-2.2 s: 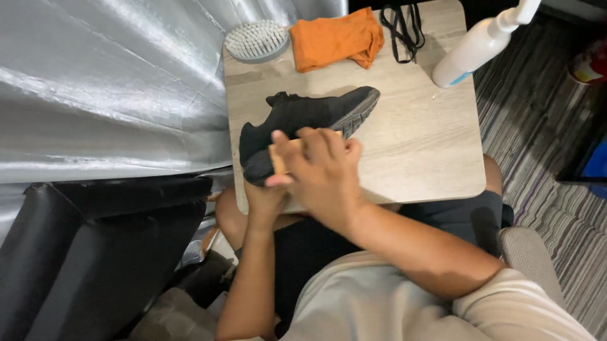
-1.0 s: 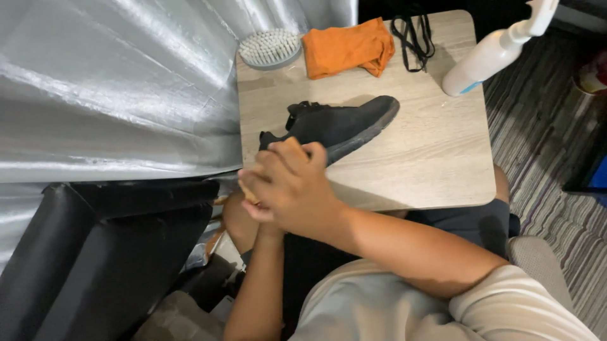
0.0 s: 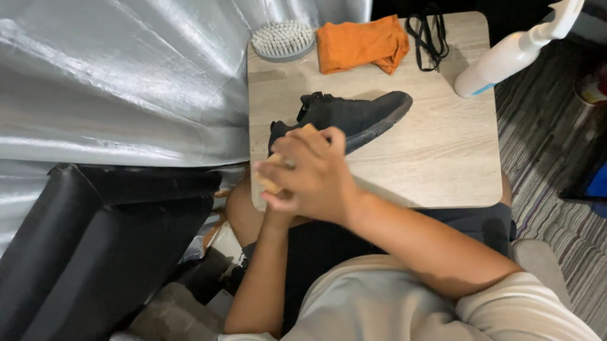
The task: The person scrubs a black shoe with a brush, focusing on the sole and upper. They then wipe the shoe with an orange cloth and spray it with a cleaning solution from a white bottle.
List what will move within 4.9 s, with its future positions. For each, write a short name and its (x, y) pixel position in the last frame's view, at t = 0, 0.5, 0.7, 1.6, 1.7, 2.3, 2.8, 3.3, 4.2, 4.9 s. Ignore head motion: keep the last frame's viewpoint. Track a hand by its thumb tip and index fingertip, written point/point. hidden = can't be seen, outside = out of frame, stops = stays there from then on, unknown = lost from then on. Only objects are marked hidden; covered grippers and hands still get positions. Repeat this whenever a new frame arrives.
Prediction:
black shoe: (336, 119) (331, 130) (327, 129) (322, 122) (325, 120) (328, 128) stops
wooden scrub brush: (285, 159) (383, 124) (395, 117) (361, 140) (346, 154) (419, 86) (417, 107) (428, 102) hidden (425, 149)
orange cloth: (361, 45) (361, 45) (361, 45) (361, 45) (361, 45) (361, 45) (361, 45) (361, 45) (361, 45) (347, 49)
left hand: (330, 177)/(283, 139) (331, 177)/(282, 140) (329, 176)/(280, 140) (326, 173)/(285, 143) (327, 173)/(286, 144) (320, 171)/(281, 140) (319, 172)/(278, 139) (324, 173)/(277, 142) (328, 175)/(271, 139) (316, 176)/(276, 137)
right hand: (256, 196)/(260, 174) (356, 143)/(361, 124) (359, 132)/(366, 112) (329, 158)/(336, 135) (307, 175)/(312, 149) (410, 85)/(404, 71) (392, 117)/(382, 103) (404, 108)/(400, 88) (394, 131)/(413, 134) (364, 66)/(350, 41)

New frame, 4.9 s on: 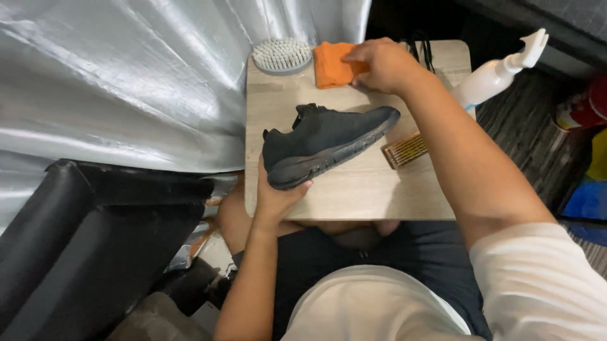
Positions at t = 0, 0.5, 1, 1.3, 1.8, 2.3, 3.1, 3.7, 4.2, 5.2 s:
orange cloth: (343, 64) (409, 93) (395, 107) (379, 120) (409, 106) (429, 91) (386, 113) (388, 111) (350, 142) (327, 156)
left hand: (310, 182)/(272, 143) (313, 183)/(272, 143) (324, 181)/(271, 145) (320, 180)/(273, 145) (319, 183)/(273, 145) (312, 183)/(274, 147) (316, 184)/(278, 149) (317, 184)/(275, 148) stops
right hand: (358, 81)/(346, 58) (423, 101)/(411, 83) (400, 130)/(393, 112) (374, 151)/(369, 130) (423, 116)/(412, 108) (443, 100)/(425, 88) (381, 136)/(376, 118) (398, 119)/(386, 103) (347, 161)/(339, 149) (332, 174)/(318, 160)

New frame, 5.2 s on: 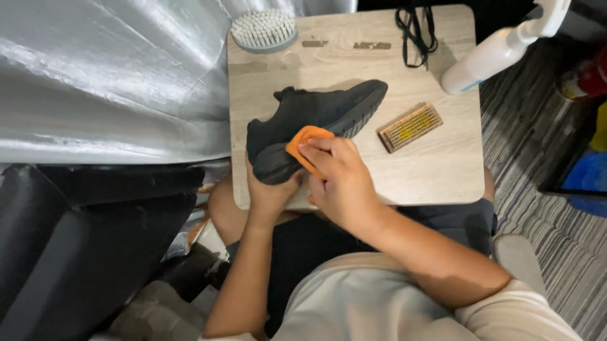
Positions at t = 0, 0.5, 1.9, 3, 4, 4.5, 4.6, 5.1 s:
black shoe: (311, 118) (307, 115) (322, 122) (330, 117) (315, 124) (315, 117) (315, 116) (325, 120)
orange cloth: (309, 148) (314, 137) (272, 167) (290, 160) (272, 167) (313, 149) (308, 149) (264, 167)
left hand: (310, 172)/(258, 136) (314, 175)/(261, 135) (314, 185)/(267, 138) (315, 185)/(269, 141) (288, 166)/(268, 136) (316, 179)/(269, 135) (312, 180)/(268, 136) (310, 184)/(265, 141)
right hand: (319, 165)/(302, 150) (319, 157)/(307, 141) (273, 185)/(264, 178) (297, 181)/(291, 167) (273, 205)/(265, 190) (317, 164)/(306, 153) (316, 164)/(301, 155) (264, 200)/(258, 193)

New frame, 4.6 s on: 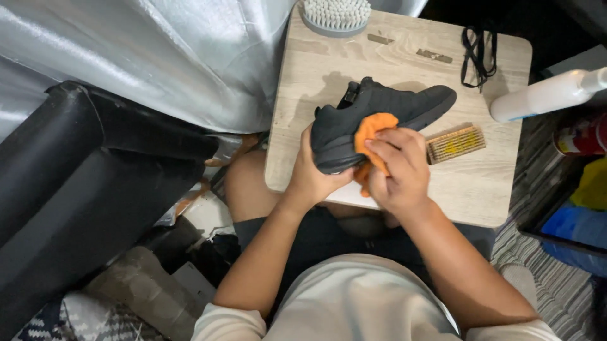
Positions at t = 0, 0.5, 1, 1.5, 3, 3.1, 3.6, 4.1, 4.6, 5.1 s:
black shoe: (374, 108) (383, 115) (368, 116) (379, 110) (372, 122) (374, 123) (351, 143) (355, 141) (408, 153) (406, 157)
orange cloth: (375, 138) (325, 147) (394, 124) (349, 144) (432, 112) (452, 106) (422, 142) (412, 158) (456, 207) (447, 178)
left hand: (354, 172)/(318, 117) (350, 175)/(314, 122) (359, 169)/(316, 117) (350, 175)/(314, 119) (357, 174)/(317, 117) (356, 176)/(318, 119) (341, 200)/(291, 134) (359, 213)/(304, 137) (385, 212)/(376, 121) (368, 148)/(368, 125)
right hand: (379, 155)/(365, 143) (319, 180)/(311, 172) (389, 145)/(386, 129) (347, 165)/(340, 148) (417, 136)/(420, 123) (441, 125)/(438, 111) (433, 120)/(424, 107) (424, 142)/(417, 125) (479, 195)/(464, 176) (470, 211)/(442, 173)

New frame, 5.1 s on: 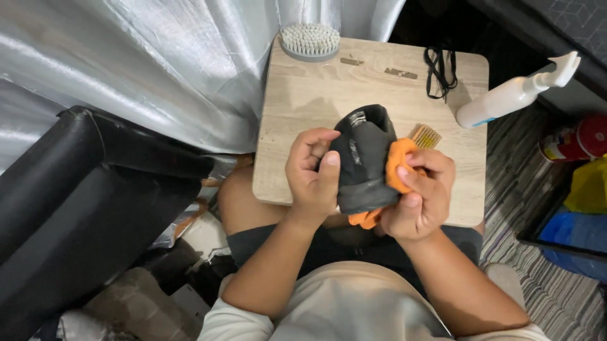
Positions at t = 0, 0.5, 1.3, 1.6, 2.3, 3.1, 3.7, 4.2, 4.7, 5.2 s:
black shoe: (365, 156) (360, 150) (353, 157) (341, 154) (308, 154) (290, 153) (289, 159) (285, 167) (288, 175) (292, 171)
orange cloth: (398, 170) (389, 171) (382, 185) (375, 167) (361, 152) (359, 157) (350, 142) (347, 153) (354, 170) (325, 191)
left hand: (331, 149)/(332, 131) (326, 147)/(323, 132) (308, 152)/(310, 138) (305, 151)/(318, 134) (260, 160)/(269, 140) (229, 176)/(234, 144) (235, 143)/(242, 161) (228, 153)/(246, 173) (223, 169)/(236, 176) (228, 173)/(252, 172)
right hand: (417, 197)/(395, 167) (400, 204)/(381, 179) (412, 187)/(395, 165) (388, 191)/(370, 165) (367, 160)/(358, 144) (378, 127)/(369, 118) (355, 138)/(349, 133) (354, 149)/(345, 147) (366, 134)/(360, 137) (340, 180)/(330, 178)

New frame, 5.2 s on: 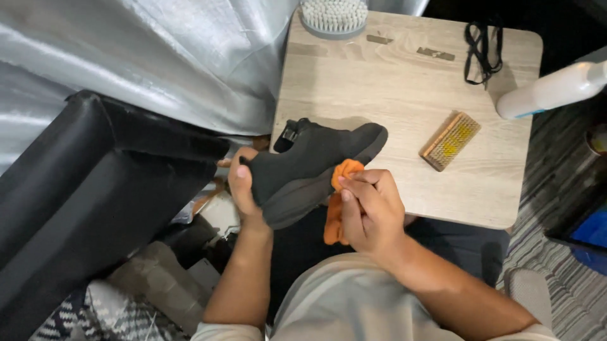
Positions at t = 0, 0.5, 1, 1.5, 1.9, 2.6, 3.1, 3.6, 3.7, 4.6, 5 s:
black shoe: (308, 166) (332, 168) (314, 184) (309, 186) (318, 186) (339, 162) (374, 143) (331, 152) (328, 149) (277, 146) (319, 154)
orange cloth: (342, 189) (301, 209) (402, 168) (336, 139) (369, 127) (401, 194) (362, 183) (389, 130) (397, 134) (393, 113) (400, 115)
left hand: (242, 165)/(266, 165) (278, 177)/(291, 181) (261, 178)/(275, 182) (272, 179)/(286, 180) (278, 176)/(288, 176) (291, 151)/(297, 162) (349, 124)/(337, 150) (291, 123)/(290, 145) (285, 127)/(286, 149) (215, 155)/(244, 158) (304, 217)/(297, 200)
right hand: (360, 179)/(349, 176) (291, 246)/(286, 242) (414, 139)/(409, 139) (323, 164)/(323, 149) (371, 141)/(370, 131) (415, 159)/(401, 161) (345, 214)/(349, 206) (388, 139)/(390, 137) (398, 129)/(401, 132) (408, 87)/(414, 77) (492, 123)/(509, 108)

